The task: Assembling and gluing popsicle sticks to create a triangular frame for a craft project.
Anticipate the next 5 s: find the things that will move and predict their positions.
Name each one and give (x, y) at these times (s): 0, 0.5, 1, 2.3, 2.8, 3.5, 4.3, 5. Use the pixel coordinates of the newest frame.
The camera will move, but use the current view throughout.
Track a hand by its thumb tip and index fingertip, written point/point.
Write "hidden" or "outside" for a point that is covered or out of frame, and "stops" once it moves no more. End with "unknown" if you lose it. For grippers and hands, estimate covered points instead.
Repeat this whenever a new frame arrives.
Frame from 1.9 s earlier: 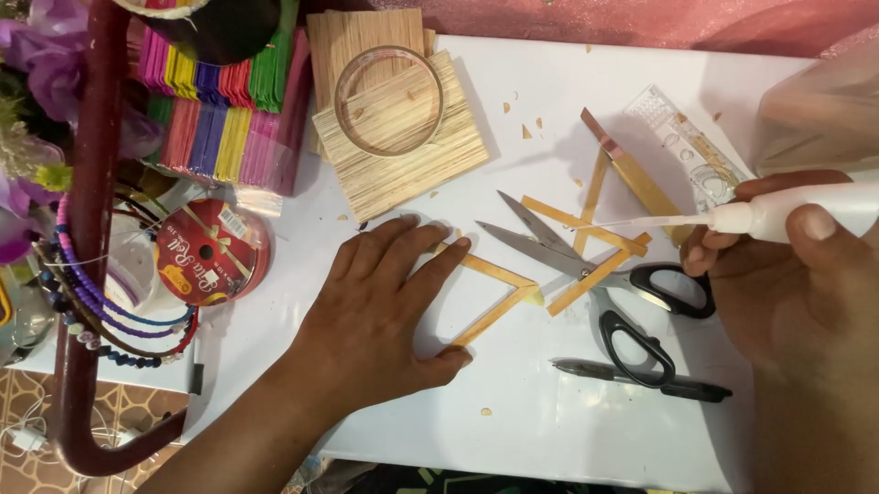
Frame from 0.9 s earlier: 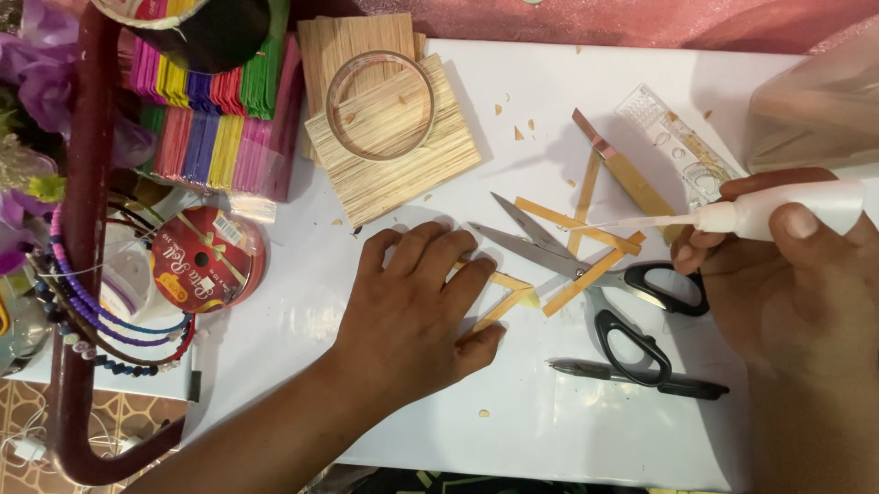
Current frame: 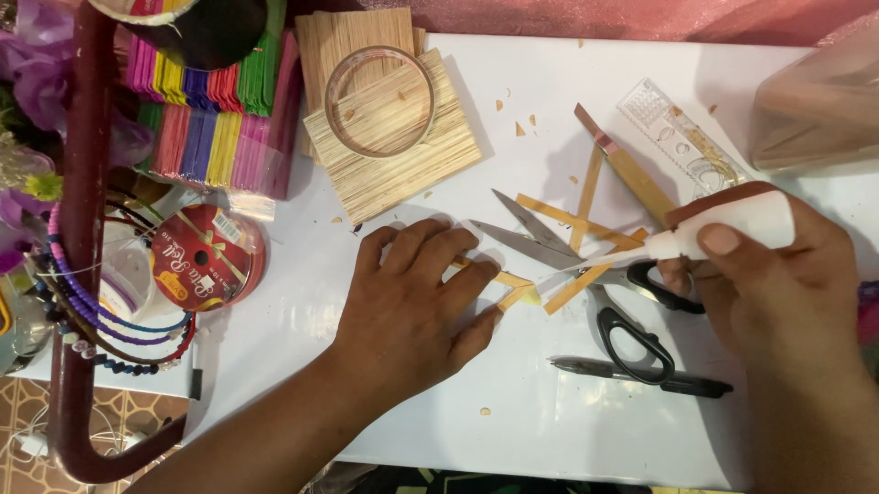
white glue bottle: (728, 229) (696, 237) (679, 242) (684, 238) (726, 228) (699, 233) (662, 249) (661, 250)
left hand: (495, 304)/(486, 269) (497, 306)/(488, 265) (504, 301)/(497, 272) (510, 318)/(498, 265) (485, 302)/(483, 275) (489, 301)/(484, 279) stops
right hand: (702, 229)/(683, 223) (668, 235)/(655, 235) (647, 243)/(638, 242) (651, 240)/(640, 239) (698, 226)/(683, 222) (678, 237)/(653, 235) (631, 255)/(621, 250) (629, 256)/(619, 254)

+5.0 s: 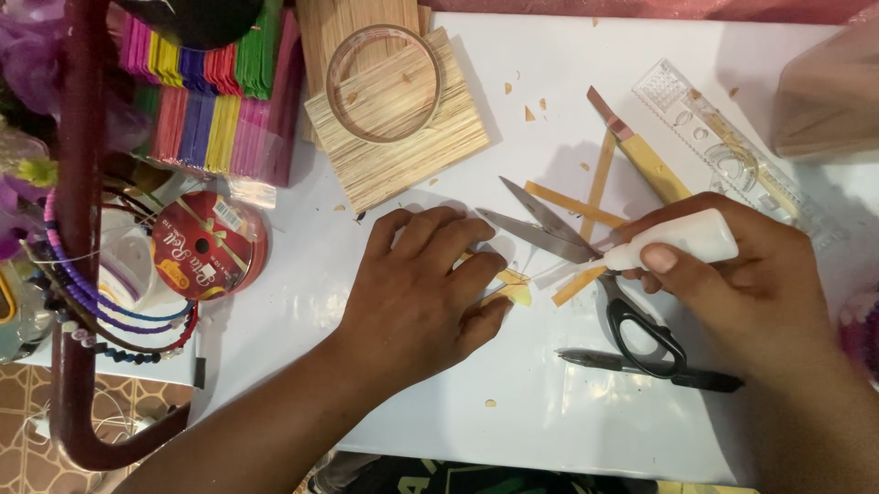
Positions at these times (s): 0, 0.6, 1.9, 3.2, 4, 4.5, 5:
white glue bottle: (677, 240) (670, 243) (747, 141) outside outside outside outside
left hand: (499, 287)/(491, 269) (498, 284)/(490, 269) (498, 303)/(490, 261) (492, 310)/(490, 262) stops
right hand: (643, 247)/(632, 244) (638, 251)/(628, 245) (738, 151)/(787, 139) outside outside outside outside

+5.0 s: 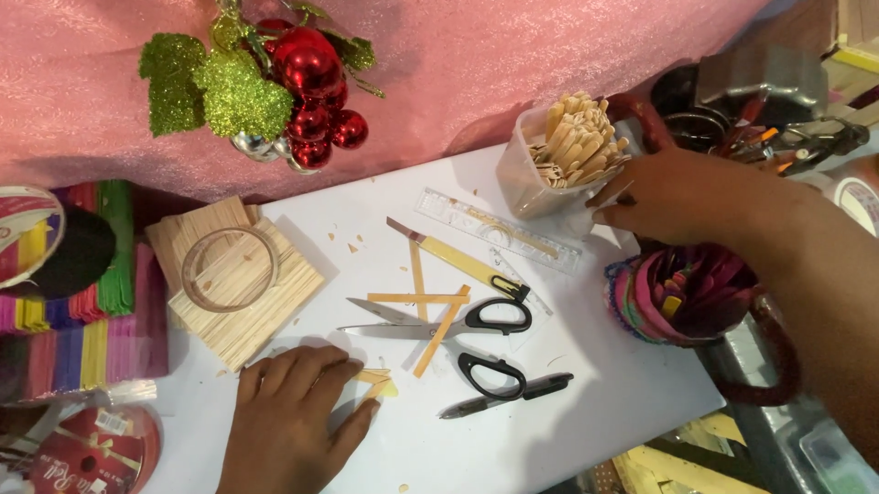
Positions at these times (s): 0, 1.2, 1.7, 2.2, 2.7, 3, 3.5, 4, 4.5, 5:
V-shaped popsicle stick frame: (382, 384) (382, 385) (374, 378) (369, 379) (365, 362) (396, 319) (405, 323) (397, 322) (450, 406) (429, 431)
left hand: (371, 403)/(357, 366) (371, 403)/(358, 366) (365, 400)/(351, 365) (328, 374)/(330, 371) (333, 383)/(328, 382) (363, 365)/(357, 359) (390, 368)/(384, 356) (373, 361)/(373, 350) (365, 362)/(363, 361) (345, 361)/(361, 368)
right hand: (600, 215)/(600, 215) (591, 211)/(642, 227) (669, 237)/(666, 172) (517, 355)/(484, 287) (457, 350)/(431, 327) (439, 353)/(421, 332) (448, 352)/(436, 348) (445, 350)/(429, 337) (464, 363)/(451, 350) (448, 363)/(449, 380)

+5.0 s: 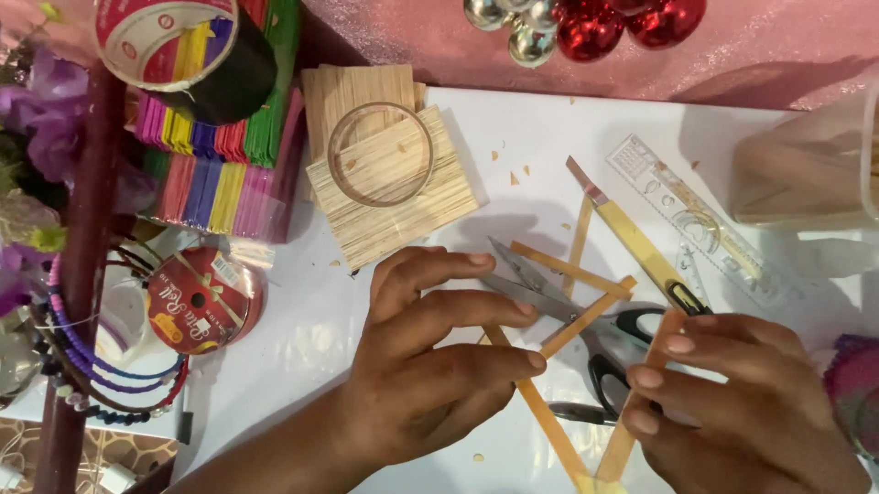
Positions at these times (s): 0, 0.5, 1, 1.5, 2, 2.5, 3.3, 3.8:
black-handled scissors: (578, 318) (578, 318) (578, 318) (578, 318) (578, 318) (595, 336) (591, 358) (629, 348)
V-shaped popsicle stick frame: (595, 480) (583, 307) (568, 308) (564, 335) (536, 306) (528, 295) (545, 361) (519, 316)
left hand: (516, 348)/(537, 368) (539, 350)/(552, 343) (538, 346)/(546, 337) (543, 359)/(550, 339) (519, 337)/(512, 321) (510, 336)/(499, 319) (518, 400)/(507, 379) (489, 362)/(484, 340)
right hand: (621, 390)/(618, 414) (617, 357)/(605, 325) (606, 358)/(599, 329) (596, 367)/(588, 346) (662, 324)/(655, 313) (624, 396)/(615, 319) (629, 450)/(581, 375) (657, 471)/(606, 393)

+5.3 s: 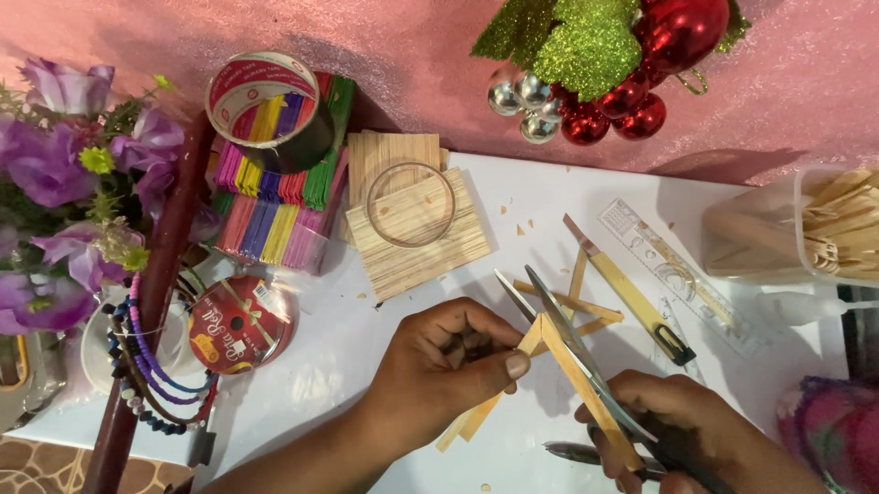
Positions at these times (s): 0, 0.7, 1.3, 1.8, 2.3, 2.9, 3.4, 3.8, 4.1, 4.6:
black-handled scissors: (588, 373) (584, 368) (582, 365) (581, 362) (625, 350) (657, 286) (645, 257) (637, 235) (623, 232) (630, 237)
V-shaped popsicle stick frame: (543, 327) (538, 320) (536, 317) (535, 319) (526, 318) (557, 368) (515, 312) (487, 275) (450, 247) (433, 240)
left hand: (523, 363)/(514, 347) (523, 359)/(511, 347) (522, 357)/(509, 345) (520, 360)/(508, 347) (509, 353)/(499, 342) (532, 406)/(517, 385) outside (477, 321)/(467, 305) (456, 294)/(437, 283) (451, 284)/(438, 280)
right hand: (667, 478)/(581, 431) (654, 472)/(607, 460) (620, 463)/(615, 462) (611, 461)/(620, 458) (643, 433)/(603, 370) (665, 361)/(665, 286) (672, 317)/(665, 251) (652, 274)/(649, 238) (637, 270)/(635, 247) (570, 315)/(572, 310)

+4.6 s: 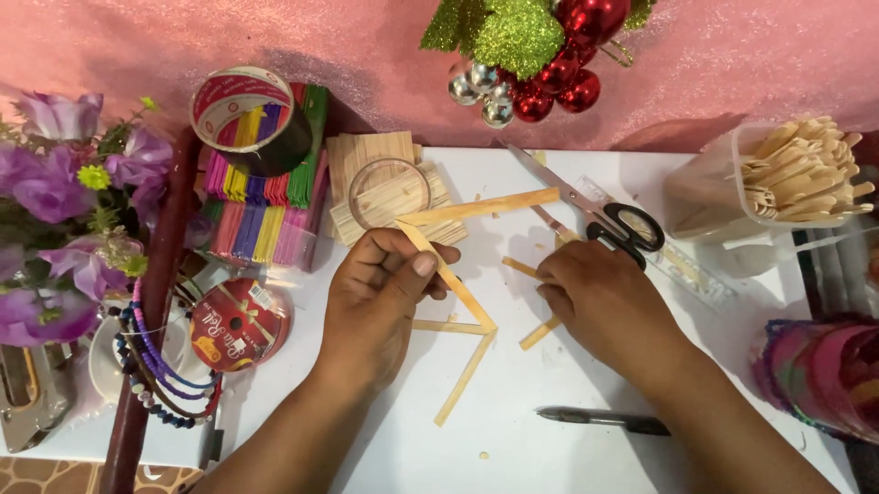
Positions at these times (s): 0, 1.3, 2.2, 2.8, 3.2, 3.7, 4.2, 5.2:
V-shaped popsicle stick frame: (407, 224) (407, 237) (474, 209) (491, 195) (562, 173) (637, 142) (615, 153) (616, 156)
thin wooden popsicle stick: (536, 273) hidden (528, 337) (527, 337) (530, 333) (572, 322) (577, 331) (581, 331)
left hand: (427, 262)/(415, 260) (436, 262)/(427, 266) (509, 307)/(495, 295) (509, 300)/(504, 283) (524, 299)/(528, 276) (562, 273)/(571, 258) (557, 283)/(567, 263) (557, 288)/(564, 273)
right hand: (548, 289)/(549, 284) (536, 326)/(518, 314) (521, 318)/(516, 319) (522, 317)/(518, 308) (530, 311)/(526, 306) (567, 295)/(565, 284) (569, 301)/(572, 292) (575, 302)/(579, 295)

